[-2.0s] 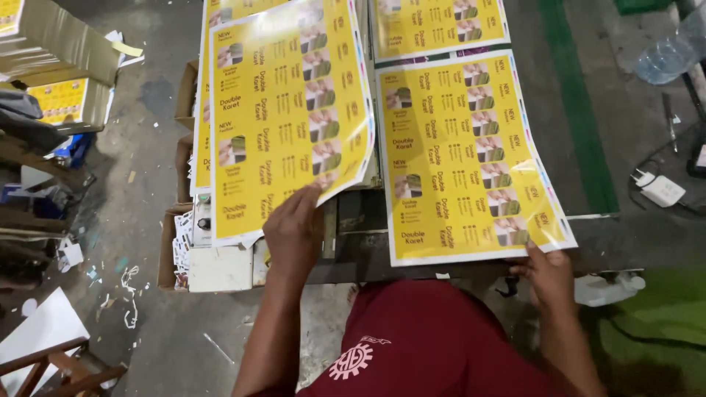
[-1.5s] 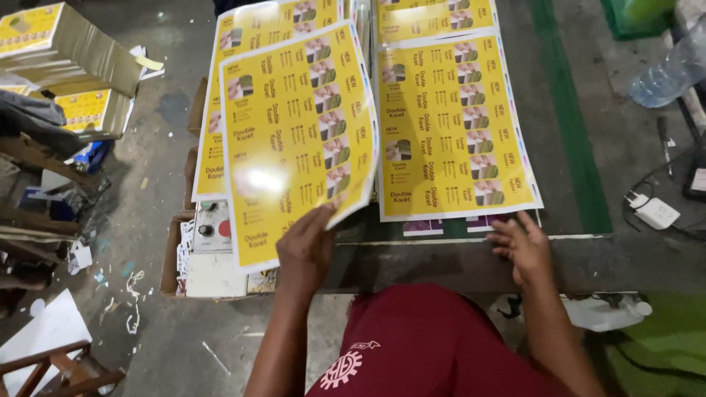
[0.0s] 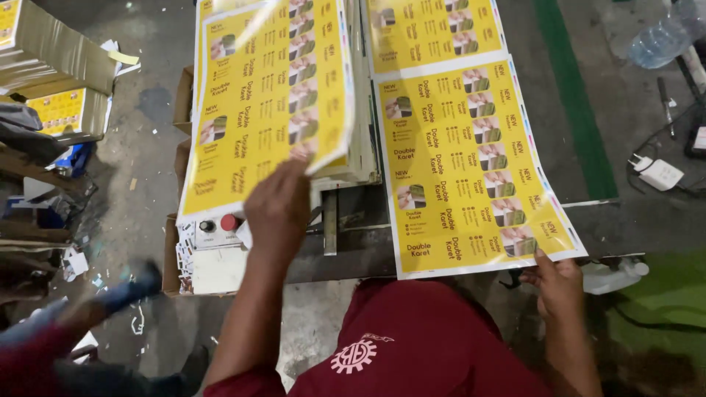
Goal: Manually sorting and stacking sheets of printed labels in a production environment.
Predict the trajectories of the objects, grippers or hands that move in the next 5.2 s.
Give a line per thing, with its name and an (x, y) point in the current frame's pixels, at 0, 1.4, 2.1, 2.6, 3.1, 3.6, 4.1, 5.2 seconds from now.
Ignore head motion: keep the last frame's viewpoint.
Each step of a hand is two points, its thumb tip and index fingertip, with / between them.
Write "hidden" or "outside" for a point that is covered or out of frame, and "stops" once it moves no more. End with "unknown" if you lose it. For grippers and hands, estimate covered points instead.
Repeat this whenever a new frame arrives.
yellow printed label sheet: (469, 168) (430, 28) (430, 28) (430, 28) hidden hidden hidden hidden
yellow printed label sheet: (270, 99) (404, 197) (474, 167) (455, 138) (433, 107) stops
yellow printed label sheet: hidden (246, 100) (267, 96) (277, 118) (308, 149) (375, 172) (466, 163) (427, 137)
yellow printed label sheet: hidden hidden hidden hidden (199, 128) (199, 128) (199, 128) (223, 150)
left hand: (302, 172)/(305, 161) (380, 210)/(371, 186) (297, 172)/(301, 166) (330, 193)/(329, 189) (396, 230)/(395, 217) (378, 212)/(373, 194) (331, 194)/(310, 163) (320, 202)/(321, 195)
right hand: (541, 255)/(540, 250) (500, 239)/(498, 234) (547, 257)/(546, 248) (523, 218)/(521, 213) (466, 238)/(465, 220) (489, 237)/(486, 230) (545, 253)/(546, 246) (517, 204)/(523, 194)

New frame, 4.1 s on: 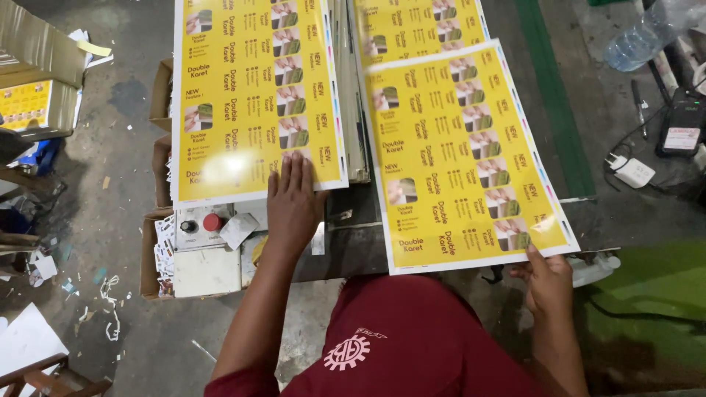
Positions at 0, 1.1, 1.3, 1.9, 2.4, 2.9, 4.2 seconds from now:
yellow printed label sheet: (463, 158) (432, 127) (384, 117) stops
yellow printed label sheet: (258, 94) (255, 126) (272, 145) (365, 154) (451, 156) (447, 146) (424, 28)
yellow printed label sheet: hidden hidden (125, 160) (125, 160) (125, 160) (247, 93) (237, 39)
left hand: (326, 191)/(305, 159) (317, 197)/(318, 191) (355, 222)/(353, 215) (359, 214)/(352, 193) (302, 186)/(290, 162) (299, 174)/(300, 172) (299, 174)/(299, 170)
right hand: (533, 249)/(534, 242) (506, 202)/(511, 192) (486, 222)/(486, 208) (473, 232)/(470, 230) (532, 244)/(530, 242) (523, 225)/(519, 225) (489, 102)/(491, 98)

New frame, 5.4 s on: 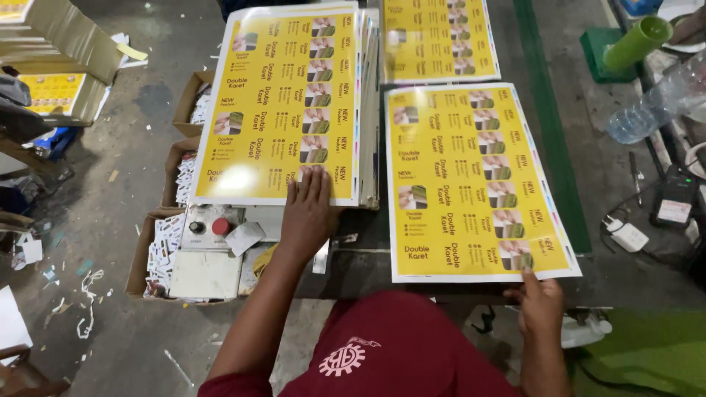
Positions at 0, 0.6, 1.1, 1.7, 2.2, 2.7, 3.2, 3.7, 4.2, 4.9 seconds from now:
yellow printed label sheet: (477, 182) (457, 166) (441, 92) (444, 7) (444, 7) (444, 7) (444, 7) (444, 7) hidden hidden
yellow printed label sheet: (281, 105) (285, 118) (273, 125) (303, 144) (382, 159) (461, 160) (461, 100) outside stops
yellow printed label sheet: hidden hidden hidden (146, 110) (146, 110) (146, 110) (341, 83) (540, 86) (654, 130) (546, 129)
yellow printed label sheet: hidden hidden hidden hidden hidden hidden hidden (527, 62) (527, 62) (397, 87)
left hand: (342, 208)/(323, 175) (328, 207)/(328, 197) (323, 212)/(323, 206) (397, 235)/(385, 215) (362, 229)/(359, 198) (315, 200)/(313, 175) (318, 193)/(322, 185) (401, 209)/(406, 198) (395, 216)/(397, 199) (342, 199)/(344, 184)
right hand: (529, 271)/(524, 268) (502, 235)/(501, 231) (484, 137)/(488, 135) (410, 236)/(398, 223) (482, 246)/(486, 231) (526, 239)/(530, 233) (499, 159)/(504, 158) (458, 219)/(455, 203) (493, 248)/(487, 240) (503, 221)/(501, 214)

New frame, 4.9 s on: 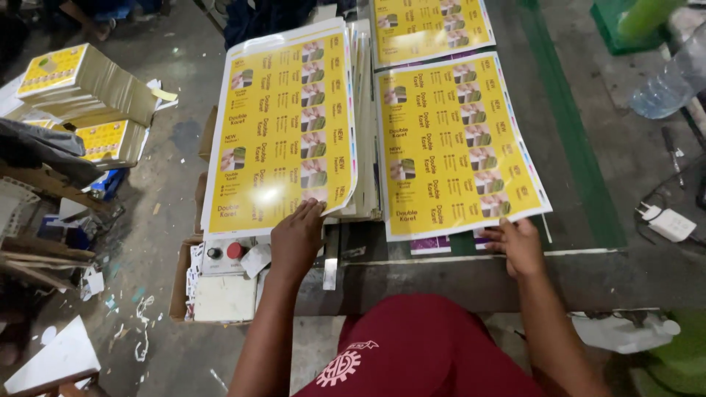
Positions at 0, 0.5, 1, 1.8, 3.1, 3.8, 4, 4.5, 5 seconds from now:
yellow printed label sheet: (458, 146) (486, 82) (486, 82) (486, 82) hidden hidden hidden hidden hidden
yellow printed label sheet: (282, 132) (314, 147) (423, 170) (467, 180) (444, 59) (444, 59) (444, 59) (444, 59) hidden
yellow printed label sheet: hidden (223, 141) (223, 141) (281, 128) (419, 170) (474, 182) (467, 182) (441, 71) (441, 71)
yellow printed label sheet: hidden hidden hidden hidden (275, 140) (281, 134) (285, 133) (287, 131) (352, 182)
left hand: (323, 218)/(323, 204) (349, 231)/(356, 218) (432, 260)/(431, 235) (320, 223)/(319, 214) (390, 241)/(390, 223) (316, 229)/(312, 212) (301, 211)/(300, 208) (285, 212)/(287, 206) (444, 255)/(441, 244)
right hand: (504, 220)/(503, 213) (487, 230)/(485, 217) (477, 242)/(470, 240) (533, 271)/(529, 273) (508, 257)/(504, 246) (555, 284)/(550, 278) (545, 286)/(542, 283) (533, 242)/(541, 231) (442, 264)/(430, 255)

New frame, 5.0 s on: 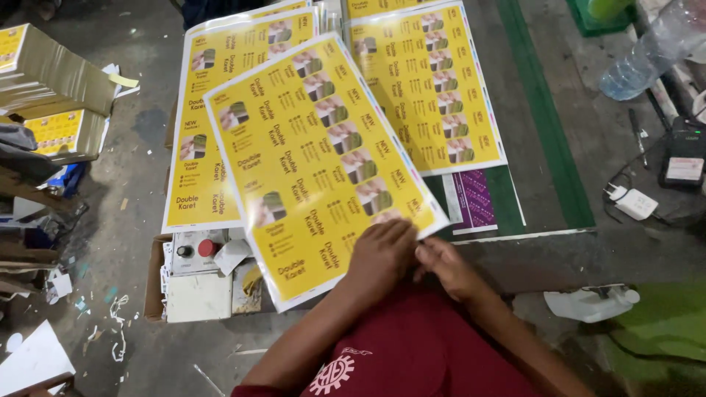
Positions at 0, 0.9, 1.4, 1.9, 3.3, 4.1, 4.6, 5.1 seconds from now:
yellow printed label sheet: (322, 171) (452, 170) (441, 160) (414, 39) (414, 39) (414, 39) hidden hidden
yellow printed label sheet: (210, 127) (248, 120) (251, 124) (252, 125) (463, 171) (448, 109) stops
yellow printed label sheet: hidden hidden (313, 202) (313, 202) (258, 122) (249, 126) (349, 172) (457, 157)
left hand: (420, 242)/(418, 231) (281, 213)/(283, 202) (269, 209)/(272, 204) (280, 218)/(283, 212) (280, 205)/(277, 203) (283, 214)/(289, 205) (430, 265)/(426, 239) (302, 233)/(289, 203)
right hand: (421, 250)/(409, 241) (540, 267)/(536, 256) (511, 254)/(511, 245) (500, 236)/(505, 221) (545, 268)/(540, 267) (513, 237)/(516, 224) (444, 242)/(437, 238) (538, 251)/(534, 242)

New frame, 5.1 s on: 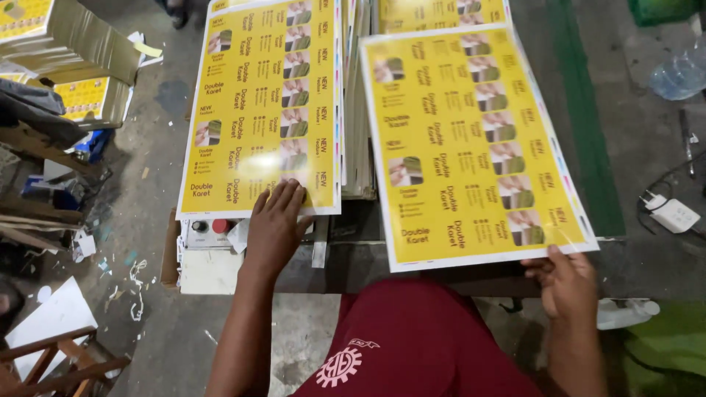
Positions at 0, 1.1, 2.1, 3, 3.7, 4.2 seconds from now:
yellow printed label sheet: (474, 149) (461, 126) (448, 36) stops
yellow printed label sheet: (263, 105) (252, 102) (410, 148) (463, 158) (436, 79) (436, 79)
yellow printed label sheet: hidden (305, 156) (305, 156) (268, 117) (281, 124) (385, 140)
left hand: (311, 218)/(299, 187) (250, 176)/(253, 170) (326, 214)/(327, 196) (289, 192)/(285, 195) (344, 202)/(349, 195) (389, 232)/(388, 210)
right hand: (553, 250)/(549, 241) (524, 218)/(527, 209) (515, 241)/(510, 232) (534, 261)/(533, 257) (479, 222)/(479, 205) (485, 222)/(480, 212)

